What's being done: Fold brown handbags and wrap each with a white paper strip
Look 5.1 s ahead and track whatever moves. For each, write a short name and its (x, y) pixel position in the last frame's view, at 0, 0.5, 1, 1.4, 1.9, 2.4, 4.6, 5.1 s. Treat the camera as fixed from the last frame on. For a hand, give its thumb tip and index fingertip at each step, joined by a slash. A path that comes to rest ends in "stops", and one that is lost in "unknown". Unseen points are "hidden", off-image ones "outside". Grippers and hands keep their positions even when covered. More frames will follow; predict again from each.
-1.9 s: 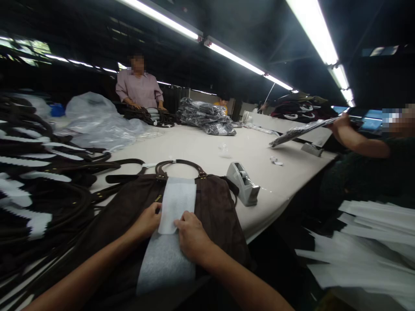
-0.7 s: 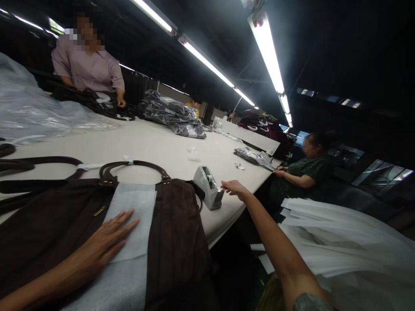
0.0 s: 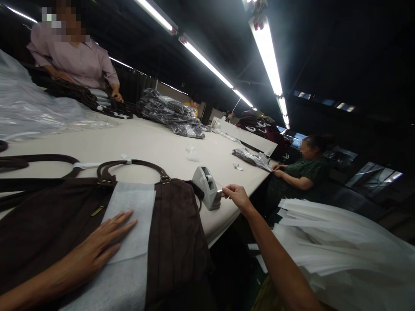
piece of clear tape: (219, 191) (222, 207) (140, 250) (123, 253) (119, 261) (123, 266) (131, 252) (131, 252)
piece of clear tape: hidden hidden hidden hidden hidden hidden (220, 213) (120, 250)
right hand: (222, 188)/(223, 193) (224, 204)/(225, 211) (134, 249)/(138, 250) (115, 249)/(123, 254) (113, 260)/(120, 256) (122, 273)/(134, 268) (220, 207)/(219, 212) (102, 256)/(119, 248)

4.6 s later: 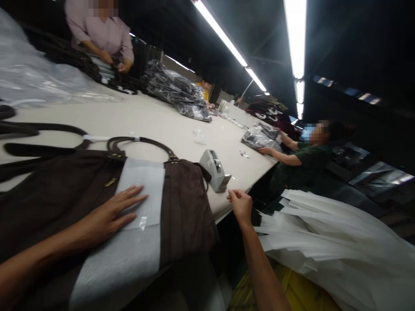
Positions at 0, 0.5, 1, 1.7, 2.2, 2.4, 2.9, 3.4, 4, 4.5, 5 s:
piece of clear tape: (228, 194) (135, 217) (134, 214) (128, 234) (129, 226) (129, 226) (129, 226) (129, 226) hidden hidden hidden
piece of clear tape: hidden hidden hidden hidden hidden hidden (228, 173) (229, 192) (114, 229) (109, 229) (102, 243)
left hand: (136, 212)/(148, 195) (130, 207)/(148, 195) (128, 208)/(149, 194) (127, 209)/(148, 195) (132, 203)/(146, 192) (130, 205)/(141, 192) (130, 206)/(143, 193) (134, 207)/(144, 194) (119, 213)/(145, 195) (121, 216)/(145, 196) (111, 218)/(143, 194)
right hand: (229, 189)/(227, 193) (121, 220)/(135, 214) (118, 223)/(135, 219) (108, 266)/(128, 253) (238, 158)/(238, 161) (225, 165)/(227, 170) (231, 168)/(232, 173) (229, 190)/(229, 195) (116, 219)/(119, 225) (100, 224)/(119, 221) (85, 265)/(111, 254)

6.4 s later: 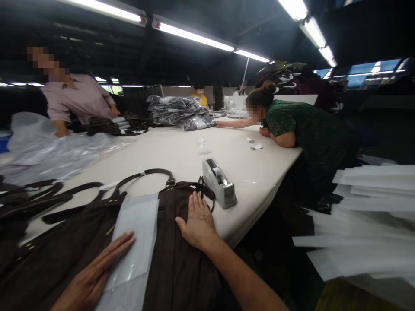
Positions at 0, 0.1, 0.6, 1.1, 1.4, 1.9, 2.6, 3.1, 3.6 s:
brown handbag: (130, 255) (130, 255) (142, 260) (97, 286) (76, 295) (85, 290) (119, 272) (126, 273) (133, 274)
white paper strip: (132, 257) (132, 257) (130, 274) (55, 310) outside outside (108, 280) (119, 281) (129, 281)
left hand: (110, 266)/(132, 241) (106, 269)/(133, 243) outside outside outside outside unknown
right hand: (176, 217)/(191, 195) (178, 222)/(191, 199) (187, 222)/(190, 204) outside outside outside outside unknown

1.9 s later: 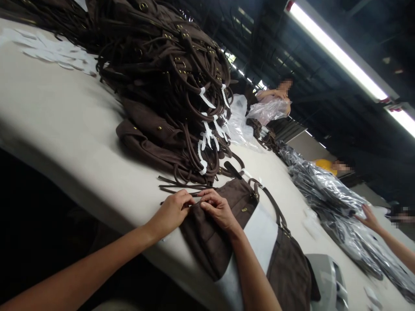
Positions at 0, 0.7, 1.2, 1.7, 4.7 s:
brown handbag: (250, 242) (241, 242) (238, 244) (235, 246) (245, 212)
white paper strip: (259, 240) (257, 253) (252, 256) (247, 259) (254, 221)
right hand: (201, 203)/(200, 205) (194, 215)/(214, 194) unknown

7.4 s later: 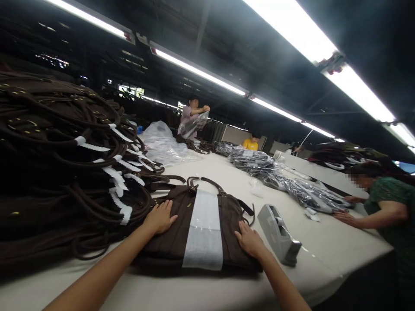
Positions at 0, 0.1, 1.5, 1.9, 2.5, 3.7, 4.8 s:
brown handbag: (201, 230) (201, 232) (240, 235) (247, 231) (217, 209) (218, 197) (211, 197)
white paper strip: (205, 230) (204, 231) (240, 238) (246, 236) (219, 209) (219, 195) (212, 195)
right hand: (237, 234)/(240, 224) (238, 238)/(241, 228) (277, 294)/(280, 270) (261, 275)/(271, 250) (254, 232)/(254, 218) (232, 218)/(223, 205) (194, 210)/(182, 206)

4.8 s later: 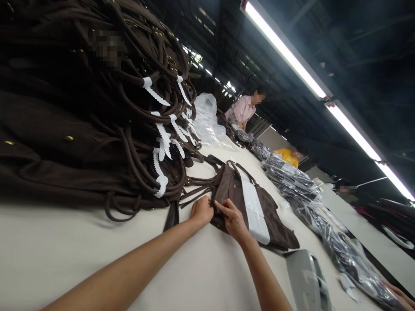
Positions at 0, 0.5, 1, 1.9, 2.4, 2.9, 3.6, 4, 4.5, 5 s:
white paper strip: (254, 207) (256, 211) (258, 210) (254, 209) (257, 210) (256, 209) (255, 199) (257, 197) (255, 209) (254, 197)
left hand: (210, 208)/(212, 202) (211, 208)/(213, 205) (216, 209)/(215, 199) (216, 210)/(218, 205) (224, 202)/(221, 205) (221, 204)/(221, 207) (226, 182)/(221, 180) (223, 181)/(219, 181) (224, 192)/(220, 180) (219, 199)/(211, 190)
right hand: (225, 212)/(214, 201) (225, 223)/(216, 210) (231, 194)/(230, 189) (222, 176)/(232, 165) (232, 177)/(235, 172) (227, 175)/(229, 172) (234, 177)/(234, 178) (233, 181)/(238, 176) (224, 185)/(226, 178) unknown

